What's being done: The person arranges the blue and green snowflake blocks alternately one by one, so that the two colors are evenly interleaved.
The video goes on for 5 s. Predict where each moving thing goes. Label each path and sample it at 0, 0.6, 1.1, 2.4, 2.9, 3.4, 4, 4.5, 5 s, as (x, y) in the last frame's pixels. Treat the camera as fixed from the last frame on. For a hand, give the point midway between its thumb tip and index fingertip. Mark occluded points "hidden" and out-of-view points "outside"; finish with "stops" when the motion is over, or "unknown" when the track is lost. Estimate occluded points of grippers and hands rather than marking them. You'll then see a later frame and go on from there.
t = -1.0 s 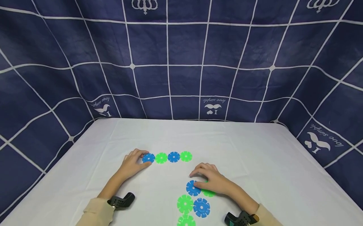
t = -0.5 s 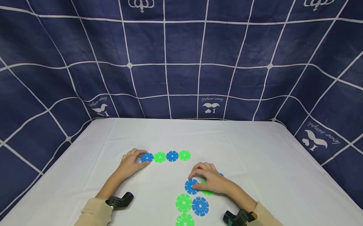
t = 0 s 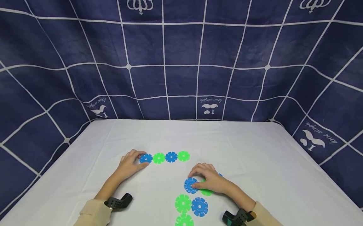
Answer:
blue snowflake block: (191, 185) (193, 179) (194, 175) (195, 154) (197, 154) stops
right hand: (187, 184) (189, 178) (190, 171) (193, 151) (196, 151) (196, 155) (193, 158) stops

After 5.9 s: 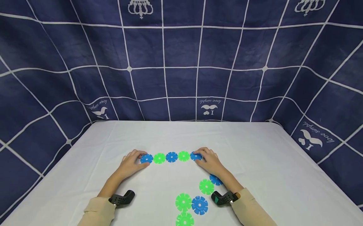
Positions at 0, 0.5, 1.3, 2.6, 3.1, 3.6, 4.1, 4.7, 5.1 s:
green snowflake block: (183, 202) (183, 202) (183, 202) (183, 201) (184, 197) (186, 183) (191, 173) (205, 156) (211, 155)
right hand: (192, 159) (192, 159) (186, 161) (178, 202) (180, 197) (183, 183) (189, 174) (205, 157) (210, 157)

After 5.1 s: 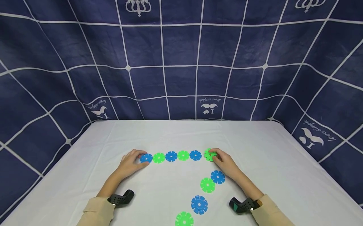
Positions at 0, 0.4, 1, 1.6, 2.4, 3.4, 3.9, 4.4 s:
blue snowflake block: (218, 177) (218, 177) (218, 177) (218, 177) (218, 177) (217, 176) (218, 175) (218, 163)
right hand: (209, 156) (209, 159) (208, 161) (207, 162) (211, 171) (214, 177) (214, 175) (216, 161)

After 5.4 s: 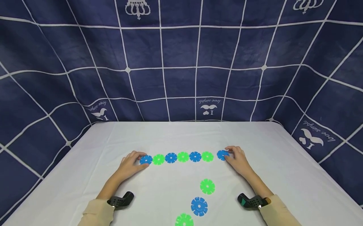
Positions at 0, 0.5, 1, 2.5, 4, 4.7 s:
right hand: (225, 154) (221, 158) (220, 158) (220, 157) (202, 178) (202, 183)

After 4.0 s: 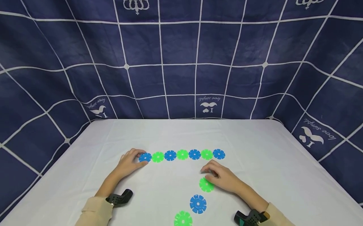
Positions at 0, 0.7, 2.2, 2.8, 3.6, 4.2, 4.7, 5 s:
green snowflake block: (206, 184) (207, 184) (216, 167) (234, 152) (236, 152) (232, 152) stops
right hand: (202, 177) (202, 181) (216, 168) (236, 153) (237, 155) (233, 156) stops

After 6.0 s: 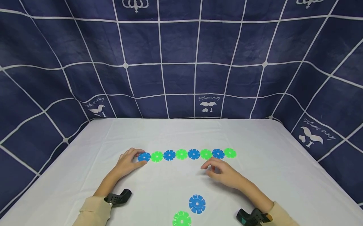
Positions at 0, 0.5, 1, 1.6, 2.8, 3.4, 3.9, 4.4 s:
blue snowflake block: (197, 204) (197, 204) (196, 204) (200, 192) (236, 148) (242, 151) stops
right hand: (203, 174) (194, 197) (194, 204) (198, 194) (238, 148) (244, 152) stops

